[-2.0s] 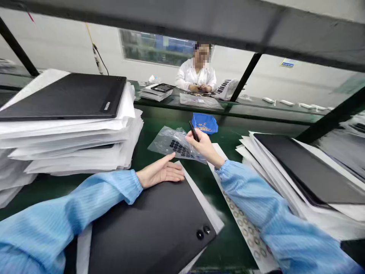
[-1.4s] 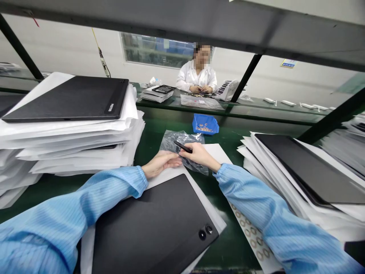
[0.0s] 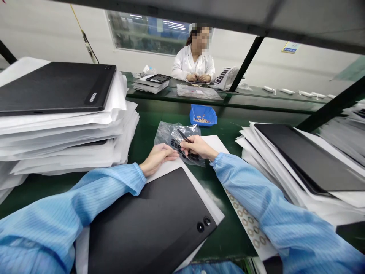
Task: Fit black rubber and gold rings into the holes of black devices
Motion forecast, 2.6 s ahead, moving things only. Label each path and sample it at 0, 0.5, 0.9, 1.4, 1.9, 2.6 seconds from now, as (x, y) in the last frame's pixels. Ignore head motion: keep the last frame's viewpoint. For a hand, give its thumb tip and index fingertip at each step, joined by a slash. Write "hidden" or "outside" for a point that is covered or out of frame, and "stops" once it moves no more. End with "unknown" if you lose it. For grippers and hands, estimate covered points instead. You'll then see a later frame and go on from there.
black tweezers: (185, 138) (198, 157) (216, 206) (216, 207) (216, 208) (210, 189)
black tablet shell: (151, 222) (151, 222) (151, 222) (151, 222) (151, 222) (147, 229)
left hand: (176, 150)/(173, 151) (191, 184)/(186, 190) (194, 195)/(196, 196) (193, 193)/(197, 196) (193, 193)/(197, 194) (174, 172)/(164, 171)
right hand: (179, 144)/(183, 150) (197, 172)/(202, 176) (208, 217)/(212, 224) (209, 219)/(212, 224) (208, 219)/(214, 222) (204, 195)/(213, 200)

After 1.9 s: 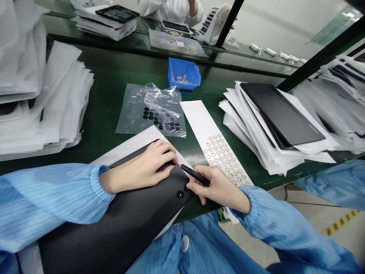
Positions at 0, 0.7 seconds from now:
black tweezers: (196, 175) (190, 158)
left hand: (172, 165)/(176, 166) (149, 146)/(138, 145)
right hand: (188, 186)/(194, 188) (184, 164)/(193, 168)

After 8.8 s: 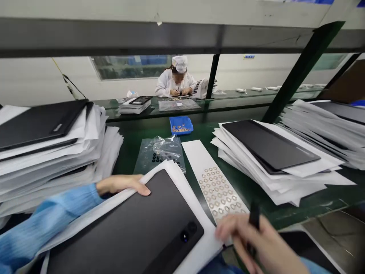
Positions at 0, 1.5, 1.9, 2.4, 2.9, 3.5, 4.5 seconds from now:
black tweezers: (253, 227) (216, 199) (217, 205) (217, 204) (218, 205) (230, 216) (225, 179)
left hand: (147, 191)/(153, 190) (164, 238)/(190, 223) (161, 241)/(192, 226) (163, 240)/(193, 226) (161, 240)/(192, 226) (173, 272)/(195, 223) (167, 206)/(171, 170)
right hand: (232, 213)/(221, 234) (211, 195)/(210, 209) (211, 197)/(212, 210) (210, 198)/(210, 212) (209, 199)/(210, 211) (216, 211)/(215, 211) (208, 181)/(211, 186)

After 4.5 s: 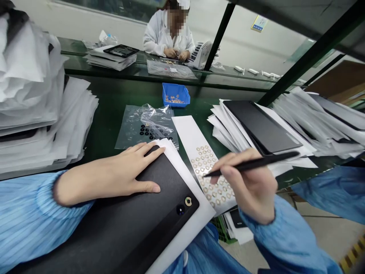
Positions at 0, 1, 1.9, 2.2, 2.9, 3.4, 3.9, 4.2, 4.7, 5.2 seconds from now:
black tweezers: (251, 164) (208, 142) (226, 188) (226, 188) (222, 186) (222, 138) (187, 79) (181, 74) (183, 75) (151, 125)
gold ring: (188, 202) (188, 202) (188, 202) (188, 202) (189, 201) (191, 157) hidden hidden hidden hidden
left hand: (160, 185)/(164, 145) (161, 186)/(168, 148) (161, 185)/(168, 148) (160, 185)/(167, 148) (160, 186)/(167, 149) (161, 187)/(167, 149) (161, 190)/(168, 149) (161, 191)/(168, 150) (160, 193)/(168, 150) (153, 177)/(163, 147)
right hand: (224, 165)/(226, 170) (192, 141)/(198, 148) (212, 185)/(210, 194) (211, 185)/(209, 194) (210, 182)/(208, 195) (207, 133)/(213, 143) (181, 82)/(182, 80) (177, 78)/(178, 81) (178, 71)/(175, 81) (152, 135)/(157, 131)

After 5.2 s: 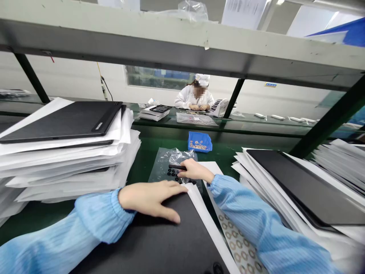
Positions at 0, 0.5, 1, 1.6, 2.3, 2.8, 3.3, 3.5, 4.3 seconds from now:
black tweezers: (178, 167) (178, 153) (174, 161) (172, 161) (177, 154) (218, 236) (220, 238) (220, 239) (222, 235)
clear plastic bag of black rings: (173, 165) (168, 158) (170, 158) (170, 158) (171, 161) (175, 163) stops
left hand: (180, 223)/(189, 192) (175, 164)/(177, 174) (171, 166)/(172, 168) (172, 166)/(173, 168) (173, 170)/(172, 176) (173, 229)/(181, 213) outside/(200, 270) outside/(200, 270) (179, 259)/(190, 257)
right hand: (177, 176)/(183, 174) (174, 159)/(175, 161) (171, 166)/(172, 168) (171, 168)/(175, 172) (172, 161)/(179, 165) (215, 253)/(221, 260) (216, 258)/(224, 266) (218, 260)/(227, 268) (215, 247)/(230, 251)

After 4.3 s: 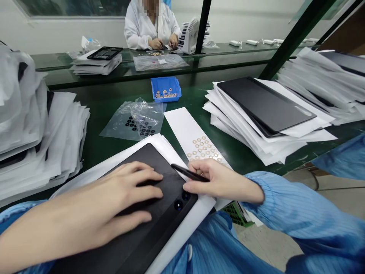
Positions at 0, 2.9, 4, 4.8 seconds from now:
black tweezers: (190, 174) (213, 120) (217, 150) (220, 194)
gold ring: hidden hidden (194, 175) (186, 213)
left hand: (147, 210)/(162, 201) (111, 176)/(129, 160) (157, 193)/(170, 185) (153, 236)/(187, 224)
right hand: (183, 186)/(197, 182) (199, 110)/(202, 131) (203, 149)/(206, 157) (209, 190)/(209, 200)

